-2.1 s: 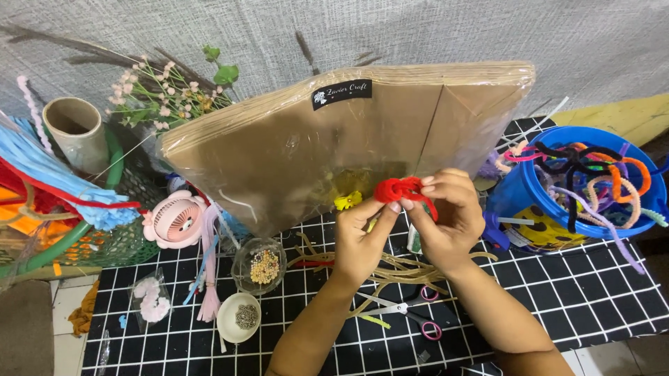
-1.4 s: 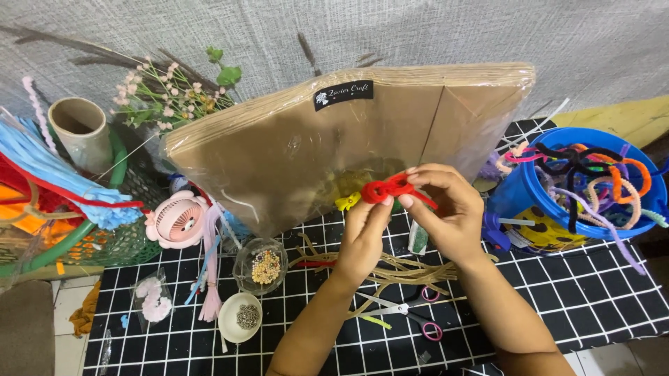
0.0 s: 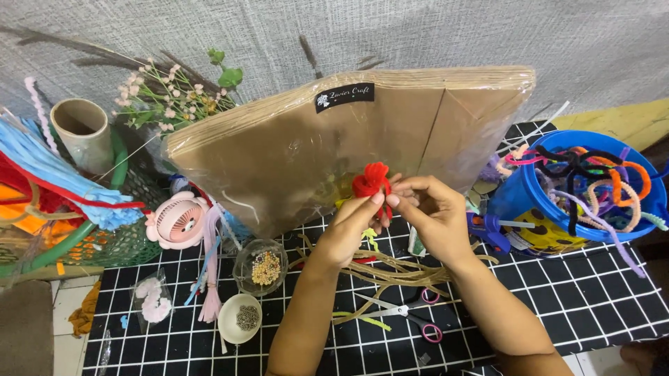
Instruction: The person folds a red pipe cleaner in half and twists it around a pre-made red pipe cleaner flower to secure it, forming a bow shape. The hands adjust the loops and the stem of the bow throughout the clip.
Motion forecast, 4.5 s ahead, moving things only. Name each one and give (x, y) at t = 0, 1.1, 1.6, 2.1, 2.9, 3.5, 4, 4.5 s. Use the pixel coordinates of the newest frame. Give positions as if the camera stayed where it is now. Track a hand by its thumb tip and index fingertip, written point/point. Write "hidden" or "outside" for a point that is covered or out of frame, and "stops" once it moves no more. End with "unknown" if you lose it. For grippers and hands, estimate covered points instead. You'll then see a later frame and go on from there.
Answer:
red pipe cleaner bow: (373, 183) (396, 202) (401, 195) (394, 180) (408, 179) (404, 185) (398, 187) (386, 179)
left hand: (381, 193)/(394, 211) (385, 213)/(390, 233) (382, 201)/(389, 229) (382, 196)/(376, 164) (394, 198)/(403, 194) (389, 197)/(406, 187) (378, 189)/(397, 197) (380, 190)/(400, 192)
right hand: (384, 198)/(389, 185) (381, 218)/(378, 187) (403, 209)/(410, 164) (388, 211)/(417, 176) (401, 193)/(413, 163) (400, 199)/(404, 170) (398, 205)/(410, 185) (404, 198)/(434, 169)

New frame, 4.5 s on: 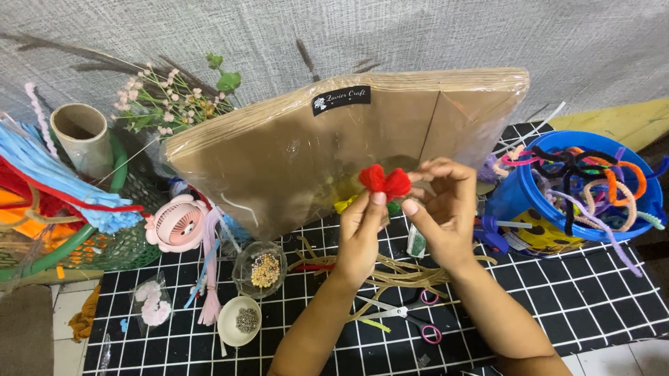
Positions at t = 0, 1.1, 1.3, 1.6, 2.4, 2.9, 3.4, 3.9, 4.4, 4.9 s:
red pipe cleaner bow: (385, 183) (389, 179) (388, 179) (389, 180) (389, 179) (390, 182) (402, 191) (402, 191) (386, 184) (394, 186)
left hand: (379, 194)/(399, 195) (390, 194)/(392, 179) (383, 192)/(386, 180) (385, 192)/(391, 187) (385, 193)/(394, 195) (386, 194)/(396, 192) (395, 198)/(404, 204) (398, 201)/(403, 205) (384, 191)/(391, 186) (394, 197)/(401, 195)
right hand: (403, 201)/(433, 172) (396, 191)/(401, 187) (394, 191)/(399, 184) (396, 194)/(400, 183) (394, 195)/(419, 174) (394, 193)/(401, 187) (399, 206)/(409, 181) (404, 205)/(409, 176) (415, 191)/(418, 163) (398, 198)/(403, 184)

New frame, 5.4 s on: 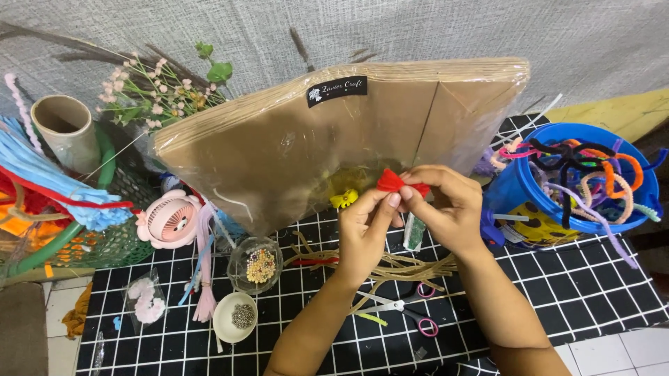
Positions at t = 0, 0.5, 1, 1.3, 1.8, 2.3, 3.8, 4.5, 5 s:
red pipe cleaner bow: (399, 185) (376, 174) (379, 168) (382, 168) (378, 170) (373, 169) (401, 181) (385, 184) (400, 194)
left hand: (394, 197)/(404, 193) (375, 184)/(382, 179) (379, 179)/(381, 170) (383, 177)/(387, 168) (385, 178)/(387, 170) (379, 177)/(384, 172) (393, 197)/(394, 193) (373, 190)/(376, 185) (399, 197)/(399, 196)
right hand: (398, 188)/(403, 181) (405, 181)/(422, 167) (381, 183)/(387, 172) (385, 177)/(392, 169) (392, 180)/(409, 160) (386, 190)/(390, 158) (398, 193)/(405, 162) (404, 184)/(396, 171) (416, 191)/(397, 184)

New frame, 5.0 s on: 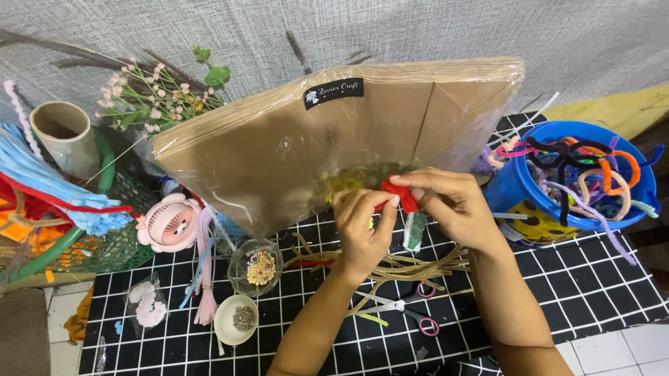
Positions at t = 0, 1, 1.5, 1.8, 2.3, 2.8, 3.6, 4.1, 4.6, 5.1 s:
red pipe cleaner bow: (398, 194) (394, 199) (390, 201) (390, 209) (386, 219) (381, 194) (378, 190) (371, 192) (374, 215) (376, 219)
left hand: (397, 197)/(397, 196) (382, 198)/(382, 186) (382, 203)/(374, 195) (387, 210)/(383, 201) (376, 213)/(378, 213) (366, 195)/(365, 189) (374, 205)/(369, 194) (375, 205)/(367, 190) (379, 222)/(374, 200) (375, 229)/(374, 213)
right hand: (413, 190)/(395, 184) (397, 211)/(396, 186) (393, 198)/(396, 191) (391, 209)/(390, 205) (390, 217)/(390, 212) (406, 202)/(417, 182) (384, 197)/(381, 193) (382, 199)/(379, 193) (383, 217)/(378, 211) (386, 218)/(385, 216)

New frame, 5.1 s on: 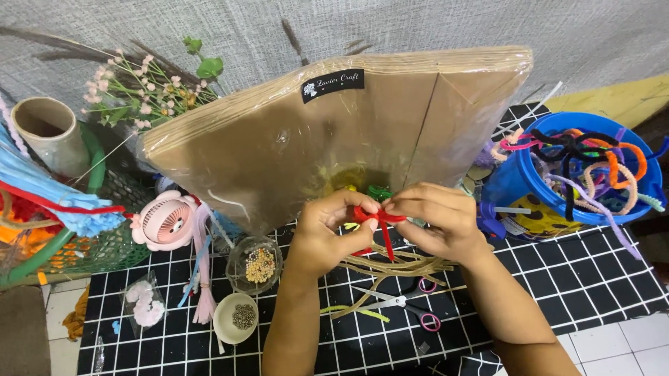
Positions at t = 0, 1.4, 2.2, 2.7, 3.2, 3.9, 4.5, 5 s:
red pipe cleaner bow: (377, 217) (383, 197) (381, 205) (381, 199) (382, 200) (376, 177) (379, 174) (390, 193)
left hand: (377, 227)/(375, 210) (383, 209)/(369, 184) (382, 219)/(371, 198) (384, 207)/(378, 185) (384, 202)/(378, 181) (373, 189)/(360, 159) (372, 188)/(359, 158) (392, 213)/(380, 180)
right hand: (388, 216)/(386, 214) (386, 203)/(393, 195) (392, 207)/(397, 197) (388, 203)/(391, 193) (385, 204)/(391, 195) (389, 191)/(402, 168) (383, 192)/(410, 157) (392, 203)/(396, 178)

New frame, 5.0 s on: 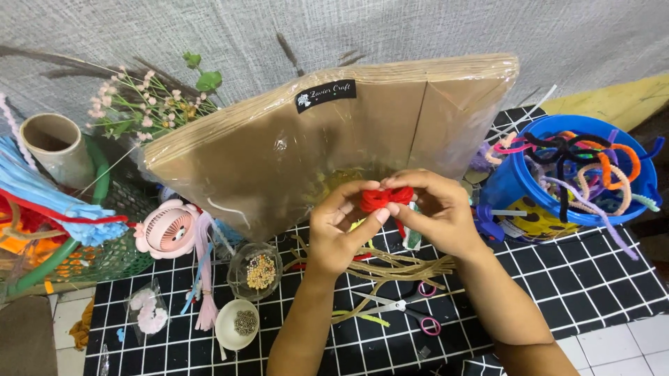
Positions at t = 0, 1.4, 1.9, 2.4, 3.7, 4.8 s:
red pipe cleaner bow: (386, 197) (388, 178) (381, 178) (374, 178) (358, 169) (356, 173)
left hand: (389, 217)/(376, 185) (372, 192)/(374, 185) (378, 190)/(377, 178) (374, 193)/(373, 181) (365, 189)/(362, 182) (362, 184)/(357, 173)
right hand: (389, 207)/(391, 182) (393, 187)/(424, 171) (377, 187)/(395, 178) (377, 189)/(391, 180) (365, 205)/(363, 193) (370, 197)/(365, 198)

